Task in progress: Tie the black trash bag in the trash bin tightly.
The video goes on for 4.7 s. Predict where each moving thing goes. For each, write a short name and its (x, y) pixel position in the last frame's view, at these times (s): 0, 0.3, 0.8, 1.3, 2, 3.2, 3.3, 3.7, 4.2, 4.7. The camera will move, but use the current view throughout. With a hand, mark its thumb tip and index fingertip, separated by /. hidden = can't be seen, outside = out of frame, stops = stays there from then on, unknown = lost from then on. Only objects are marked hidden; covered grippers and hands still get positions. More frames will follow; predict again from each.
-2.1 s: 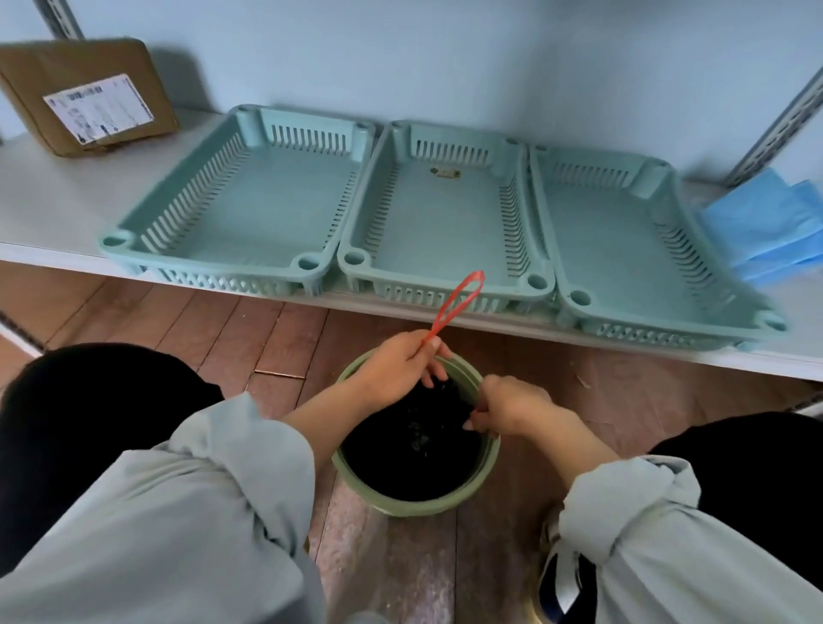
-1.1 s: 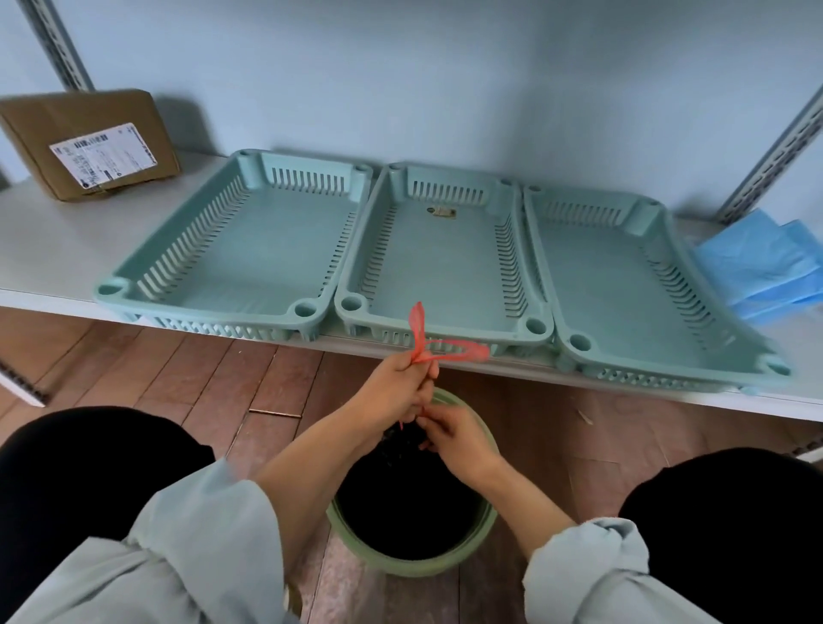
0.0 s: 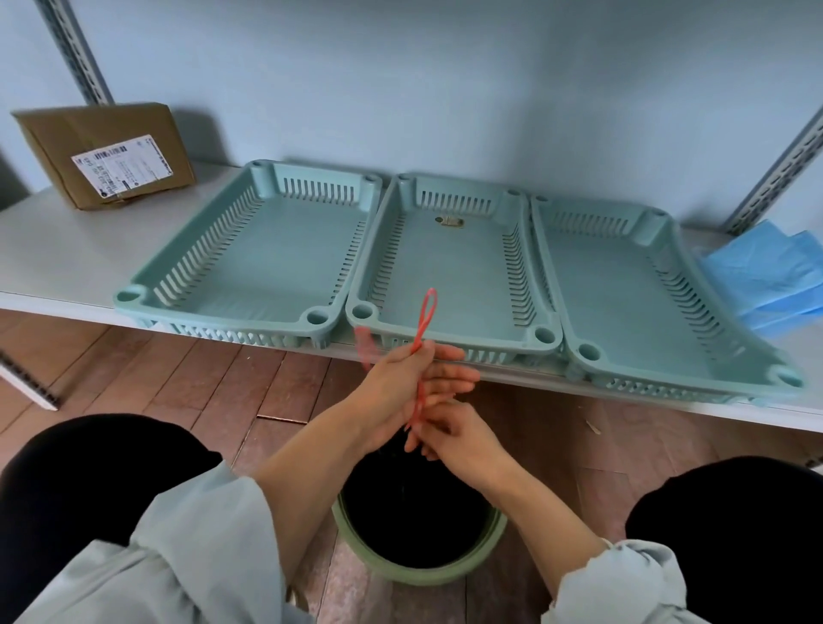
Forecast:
black trash bag with red drawstring: (411, 509) (413, 513) (419, 493) (419, 501) (419, 496) (416, 489) (417, 495) (417, 497) (417, 508) (419, 493)
left hand: (434, 341)/(466, 358) (472, 374)/(475, 381) (427, 407)/(426, 408) (439, 430)/(450, 414) (447, 374)/(447, 346) (402, 409)/(411, 402) (440, 414)/(447, 395) (429, 370)/(432, 390) (430, 374)/(443, 394) (372, 373)/(351, 384)
right hand: (414, 423)/(407, 444) (406, 424)/(396, 446) (428, 401)/(421, 422) (442, 431)/(437, 423) (446, 385)/(450, 395) (459, 416)/(464, 422) (448, 394)/(451, 398) (426, 414)/(411, 407) (404, 434)/(405, 444) (434, 406)/(421, 419)

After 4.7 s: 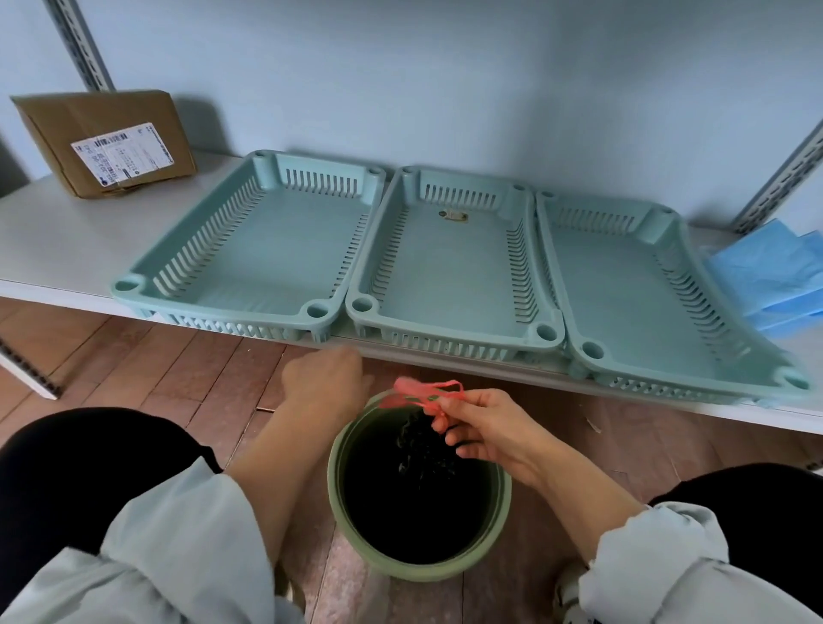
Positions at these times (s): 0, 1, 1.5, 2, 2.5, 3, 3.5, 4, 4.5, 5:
black trash bag with red drawstring: (418, 489) (419, 498) (416, 491) (417, 492) (415, 486) (414, 499) (412, 501) (424, 434) (443, 423) (454, 417)
green trash bin: (419, 486) (419, 486) (419, 486) (419, 486) (419, 486) (419, 486) (421, 485) (431, 436) (441, 437) (447, 436)
left hand: (373, 368)/(352, 378) (439, 420)/(448, 402) (444, 402)/(451, 391) (442, 376)/(443, 378) (401, 390)/(406, 391) (435, 424)/(441, 429) (380, 475)/(349, 406) (378, 398)/(362, 402) (405, 392)/(407, 379) (444, 408)/(438, 410)
right hand: (435, 402)/(421, 415) (440, 405)/(438, 405) (443, 393)/(449, 395) (448, 390)/(451, 392) (466, 419)/(472, 428) (474, 401)/(473, 402) (485, 474)/(503, 453) (490, 439)/(488, 442) (504, 417)/(506, 418) (513, 412)/(510, 422)

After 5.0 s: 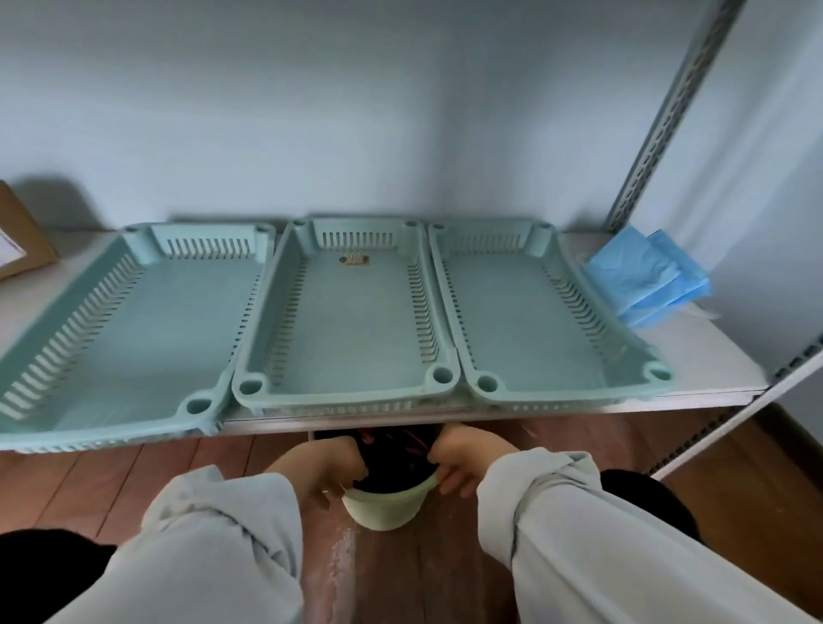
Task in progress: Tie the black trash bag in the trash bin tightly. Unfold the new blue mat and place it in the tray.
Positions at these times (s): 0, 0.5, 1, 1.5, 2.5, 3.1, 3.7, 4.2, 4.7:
blue and white mat: (633, 272) (633, 272) (633, 272) (631, 268) (511, 231) (451, 280) (404, 258) (404, 254) (427, 280)
left hand: (361, 469)/(359, 469) (458, 304)/(469, 311) (529, 285)/(533, 280) (542, 315)/(528, 305) (520, 218)/(466, 189) (446, 278)/(446, 277) (388, 244)/(413, 254) (403, 260)/(417, 250) (374, 268)/(380, 248)
right hand: (433, 455)/(434, 462) (505, 329)/(501, 337) (592, 292)/(596, 299) (657, 267)/(672, 245) (542, 231)/(543, 220) (472, 297)/(463, 277) (408, 285)/(429, 254) (426, 277)/(425, 268) (494, 276)/(506, 247)

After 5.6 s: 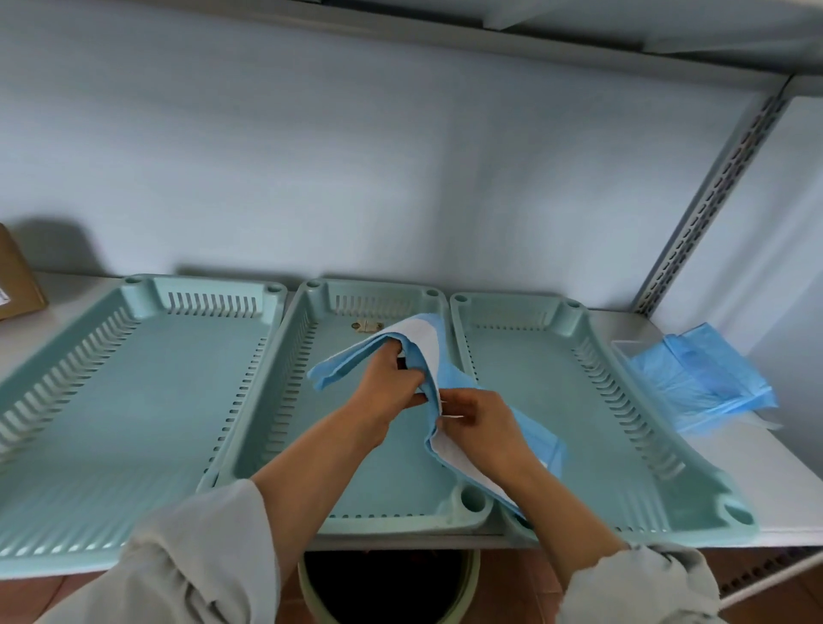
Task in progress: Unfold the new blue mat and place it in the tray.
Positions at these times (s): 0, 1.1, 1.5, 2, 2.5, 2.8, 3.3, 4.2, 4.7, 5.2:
blue and white mat: (440, 392) (448, 406) (452, 404) (436, 402) (363, 413) (356, 408) (361, 414) (364, 410) (367, 412) (359, 407)
left hand: (426, 377)/(427, 340) (418, 426)/(405, 387) (434, 419)/(404, 406) (408, 385)/(406, 361) (241, 381)/(260, 308) (388, 429)/(403, 392) (498, 454)/(505, 427) (493, 451)/(489, 441) (468, 451)/(465, 443) (443, 367)/(443, 378)
right hand: (441, 415)/(423, 405) (437, 421)/(437, 382) (427, 438)/(438, 401) (412, 414)/(420, 378) (356, 449)/(355, 421) (439, 414)/(446, 384) (518, 424)/(534, 447) (500, 442)/(505, 448) (491, 456)/(504, 463) (466, 401)/(439, 394)

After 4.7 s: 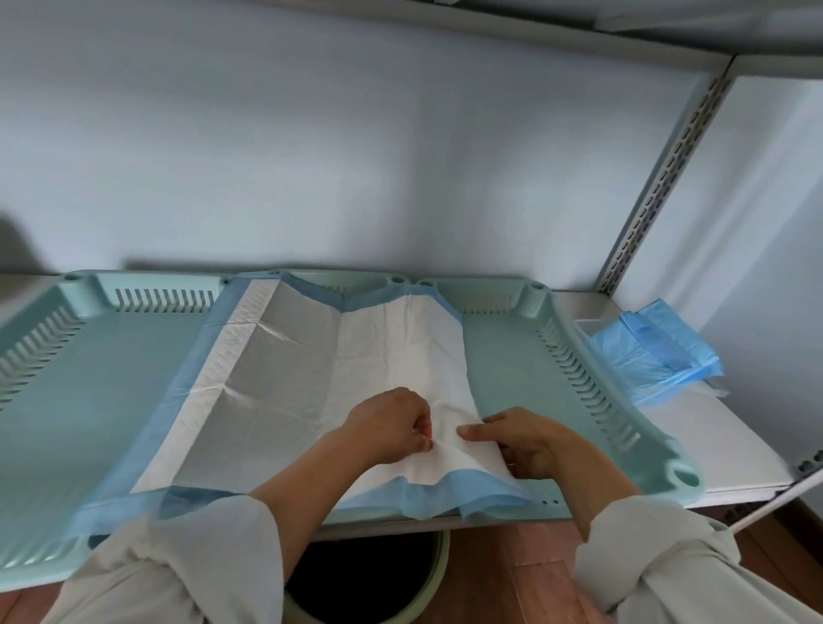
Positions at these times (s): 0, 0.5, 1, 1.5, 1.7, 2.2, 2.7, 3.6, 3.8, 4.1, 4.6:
blue and white mat: (328, 401) (316, 397) (306, 398) (308, 402) (309, 400) (312, 404) (374, 384) (406, 424) (401, 433) (393, 434) (381, 418)
left hand: (430, 434)/(428, 427) (403, 352)/(405, 363) (386, 363)/(400, 371) (402, 375)/(382, 335) (415, 372)/(399, 330) (407, 365)/(396, 325) (451, 390)/(433, 353) (376, 376)/(380, 371) (384, 428)/(382, 414) (385, 412)/(374, 412) (339, 395)/(333, 378)
right hand: (454, 438)/(469, 444) (424, 385)/(397, 378) (416, 383)/(423, 415) (463, 351)/(466, 363) (468, 375)/(464, 383) (428, 385)/(429, 395) (581, 351)/(583, 344) (455, 522)/(478, 493) (427, 568)/(465, 546) (458, 359)/(442, 353) (426, 332)/(430, 321)

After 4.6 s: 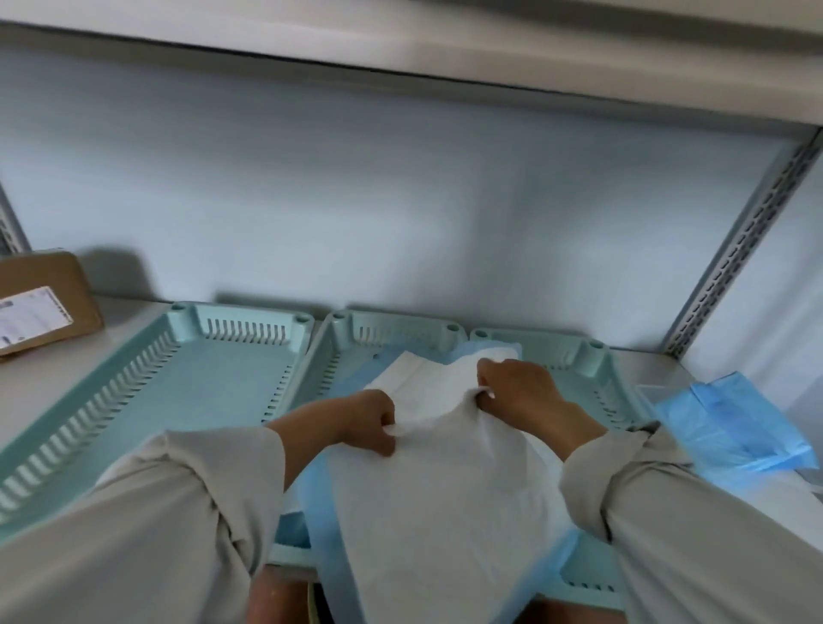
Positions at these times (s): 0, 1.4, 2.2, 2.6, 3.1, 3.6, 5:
blue and white mat: (431, 470) (462, 442) (443, 487) (438, 484) (481, 433) (484, 466) (489, 471)
left hand: (393, 443)/(388, 424) (445, 456)/(410, 431) (392, 441)/(381, 396) (369, 445)/(364, 391) (416, 394)/(418, 327) (554, 416)/(529, 391) (538, 416)/(533, 438)
right hand: (480, 387)/(485, 377) (448, 504)/(442, 484) (513, 452)/(532, 462) (492, 452)/(510, 457) (554, 434)/(580, 412) (559, 423)/(541, 420) (550, 466)/(544, 498)

